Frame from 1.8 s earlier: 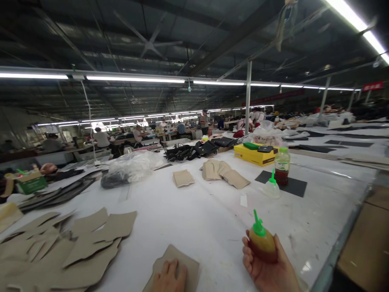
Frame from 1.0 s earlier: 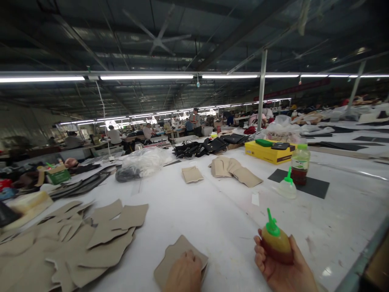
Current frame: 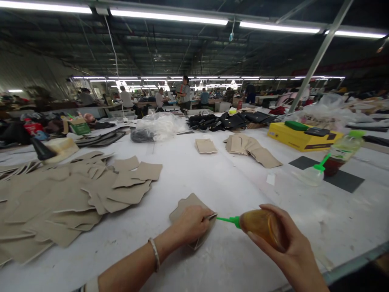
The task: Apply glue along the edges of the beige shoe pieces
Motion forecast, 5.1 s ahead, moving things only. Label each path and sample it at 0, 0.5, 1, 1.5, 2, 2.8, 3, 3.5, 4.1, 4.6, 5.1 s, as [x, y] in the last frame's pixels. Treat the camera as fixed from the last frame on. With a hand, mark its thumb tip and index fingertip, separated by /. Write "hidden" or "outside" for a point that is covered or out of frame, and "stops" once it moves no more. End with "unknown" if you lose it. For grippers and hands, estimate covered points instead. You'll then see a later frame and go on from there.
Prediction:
amber glue bottle with green nozzle: [260, 225] [251, 222] [253, 220] [254, 222] [256, 221] [252, 230] [252, 233] [248, 247] [252, 242] [250, 245] [254, 231]
left hand: [206, 219]/[214, 224] [210, 217]/[216, 222] [211, 219]/[216, 224] [210, 221]/[216, 225] [209, 221]/[217, 223] [208, 220]/[218, 219] stops
right hand: [252, 230]/[261, 209] [243, 226]/[253, 206] [244, 220]/[255, 205] [245, 223]/[255, 208] [248, 222]/[258, 208] [246, 229]/[252, 215] [246, 234]/[252, 219] [247, 242]/[251, 226] [248, 243]/[253, 225] [248, 244]/[251, 225] [249, 235]/[255, 218]

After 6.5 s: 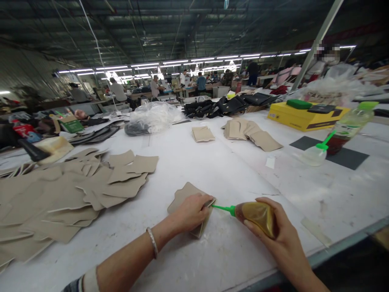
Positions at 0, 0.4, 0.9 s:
amber glue bottle with green nozzle: [255, 217] [272, 206] [256, 211]
right hand: [247, 217]/[257, 200] [275, 198]/[265, 196] [249, 213]/[258, 195]

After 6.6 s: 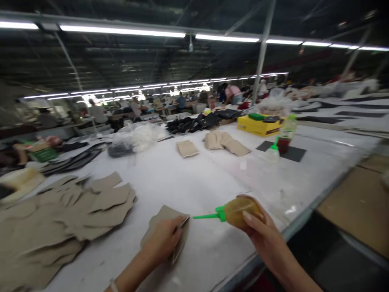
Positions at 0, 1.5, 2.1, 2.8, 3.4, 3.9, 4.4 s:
amber glue bottle with green nozzle: [242, 212] [215, 216] [216, 217] [216, 230] [217, 232] [217, 237] [217, 227]
right hand: [242, 212]/[239, 199] [208, 219]/[214, 201] [210, 219]/[215, 203] [212, 232]/[215, 215] [212, 236]/[215, 218] [214, 235]/[216, 215] [214, 233]/[217, 213]

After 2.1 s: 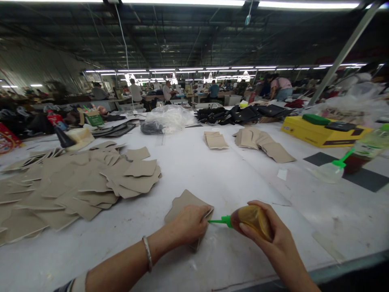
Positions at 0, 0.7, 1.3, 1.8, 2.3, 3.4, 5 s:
amber glue bottle with green nozzle: [250, 221] [248, 234] [249, 236] [247, 241] [248, 231] [253, 226] [252, 238]
right hand: [243, 221]/[250, 206] [244, 235]/[248, 219] [244, 239]/[248, 221] [245, 239]/[249, 219] [244, 237]/[249, 217] [248, 231]/[255, 213] [248, 241]/[254, 224]

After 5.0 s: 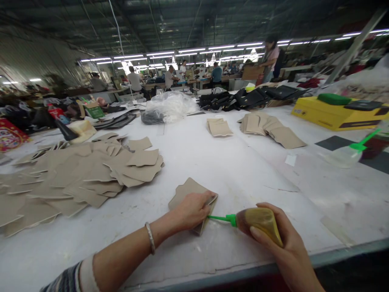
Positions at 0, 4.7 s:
amber glue bottle with green nozzle: [257, 224] [271, 209]
beige shoe piece: [193, 204] [225, 135]
beige shoe piece: [143, 157] [184, 207]
left hand: [206, 206]/[217, 197] [197, 204]/[207, 200]
right hand: [253, 226]/[259, 210] [266, 210]/[273, 193]

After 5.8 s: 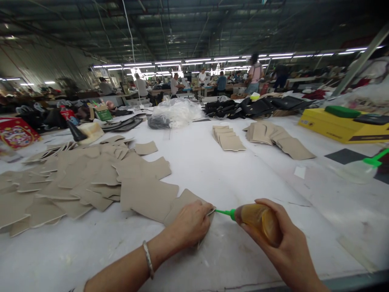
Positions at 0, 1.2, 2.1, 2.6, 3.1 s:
amber glue bottle with green nozzle: [257, 221] [257, 220] [258, 238] [252, 246] [258, 224]
right hand: [247, 221]/[256, 204] [252, 220]/[257, 209] [252, 244]/[255, 224] [250, 243]/[253, 222] [253, 228]/[259, 211]

